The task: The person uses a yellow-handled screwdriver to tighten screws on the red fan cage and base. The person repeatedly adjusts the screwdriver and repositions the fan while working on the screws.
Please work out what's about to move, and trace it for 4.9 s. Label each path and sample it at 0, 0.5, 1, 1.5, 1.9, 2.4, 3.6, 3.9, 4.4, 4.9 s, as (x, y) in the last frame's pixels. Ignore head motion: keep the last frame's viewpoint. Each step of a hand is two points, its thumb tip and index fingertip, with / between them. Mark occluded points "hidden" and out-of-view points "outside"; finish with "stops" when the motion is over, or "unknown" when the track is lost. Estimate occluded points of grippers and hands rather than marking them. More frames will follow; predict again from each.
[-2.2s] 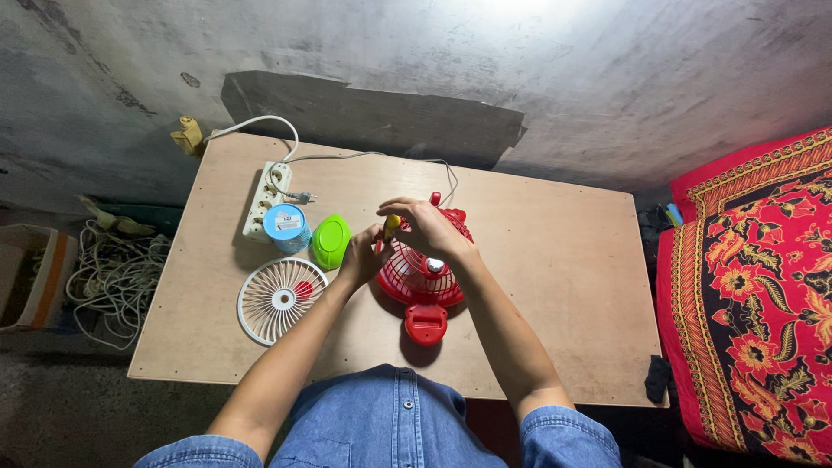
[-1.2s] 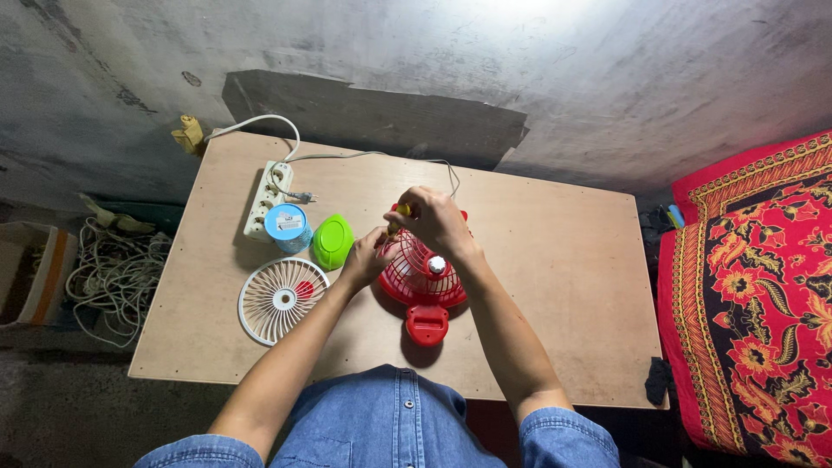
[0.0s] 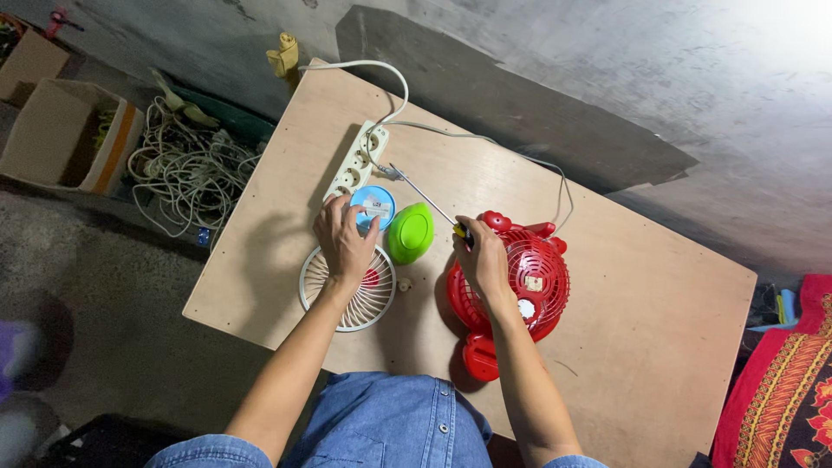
yellow-handled screwdriver: (454, 225) (457, 224) (456, 240) (454, 250) (459, 254) (475, 267) (530, 278) (493, 269) (464, 275) (459, 273)
left hand: (378, 220)/(362, 209) (363, 207)/(356, 205) (355, 213)/(357, 201) (362, 217)/(368, 210) (365, 219)/(372, 215) (381, 234)/(387, 233) (441, 286)/(444, 277) (433, 297)/(436, 287) stops
right hand: (455, 237)/(459, 216) (457, 237)/(462, 216) (464, 257)/(463, 232) (461, 268)/(457, 241) (468, 270)/(463, 244) (484, 283)/(475, 257) (544, 279)/(571, 243) (481, 277)/(500, 243) (452, 284)/(466, 251) (448, 280)/(461, 249)

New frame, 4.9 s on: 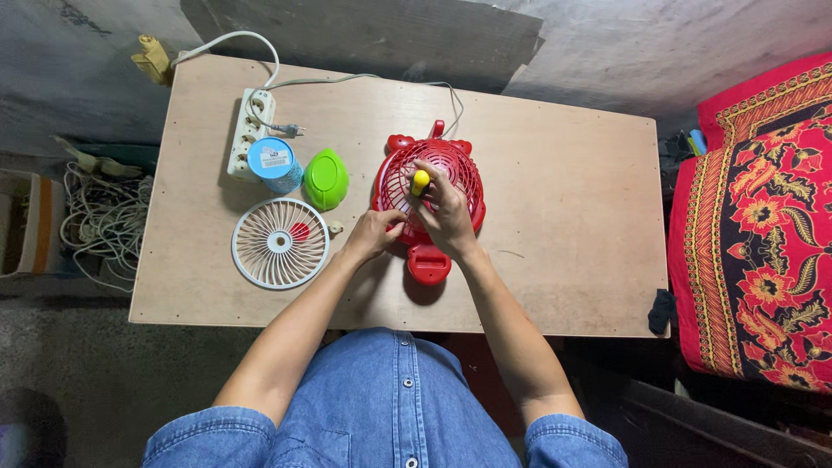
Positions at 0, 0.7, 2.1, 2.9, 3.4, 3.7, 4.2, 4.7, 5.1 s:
left hand: (402, 224)/(404, 217) (413, 219)/(406, 208) (414, 208)/(413, 193) stops
right hand: (408, 196)/(416, 160) (401, 207)/(424, 186) (411, 206)/(403, 178) (413, 203)/(410, 185) (413, 202)/(405, 182) (405, 193)/(424, 180) (416, 196)/(407, 177) (408, 192)/(420, 179) (410, 192)/(424, 178)

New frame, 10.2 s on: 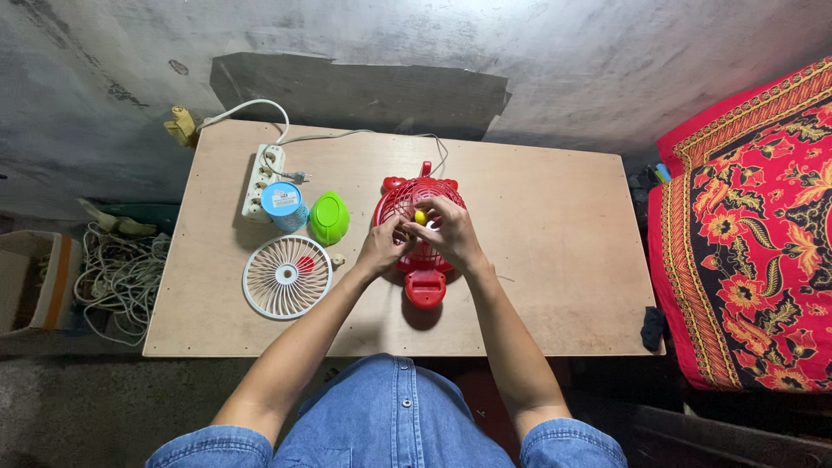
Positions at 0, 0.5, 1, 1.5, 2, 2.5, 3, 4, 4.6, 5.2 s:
yellow-handled screwdriver: (419, 218) (417, 215) (421, 215) (488, 211) (495, 230) (483, 230) (501, 172) (434, 198) (419, 188) (422, 181)
red desk fan: (422, 230) (422, 230) (422, 230) (424, 221) (421, 207) (418, 198) (422, 179) (423, 170) stops
left hand: (416, 240)/(410, 227) (415, 241)/(413, 228) (416, 241)/(420, 229) (428, 251)/(416, 193) (419, 242)/(417, 191) (410, 234)/(411, 184) (398, 224)/(388, 202) (411, 242)/(407, 231) (424, 217)/(407, 195) (429, 209)/(417, 178)
right hand: (406, 226)/(413, 204) (413, 226)/(419, 191) (412, 226)/(411, 196) (452, 216)/(458, 177) (451, 232)/(450, 191) (440, 227)/(443, 187) (493, 167)/(503, 162) (417, 200)/(428, 186) (409, 195)/(425, 181) (416, 186)/(429, 174)

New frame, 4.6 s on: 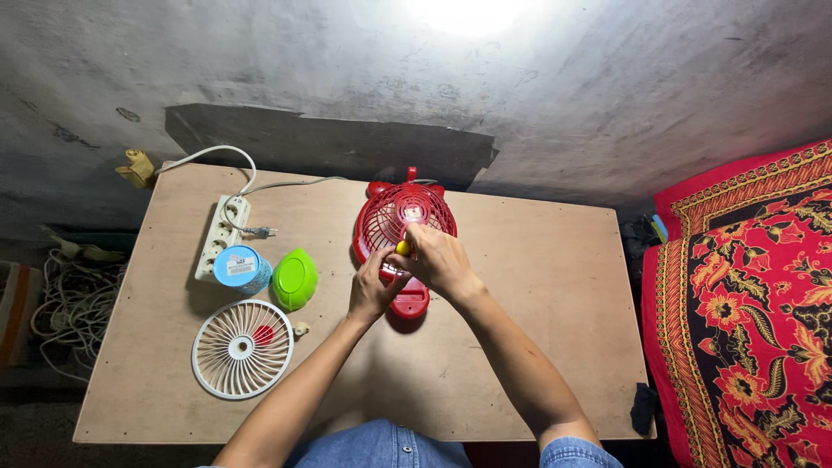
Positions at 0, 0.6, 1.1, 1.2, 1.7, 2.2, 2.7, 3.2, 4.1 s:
left hand: (409, 273)/(391, 249) (413, 267)/(401, 233) (415, 268)/(408, 235) (416, 268)/(400, 237) (415, 265)/(402, 238) stops
right hand: (390, 257)/(408, 242) (397, 251)/(412, 237) (403, 255)/(406, 234) (397, 251)/(416, 235) (399, 247)/(408, 233) (399, 251)/(408, 233) (397, 255)/(402, 234) (397, 255)/(399, 235) (395, 253)/(399, 228)

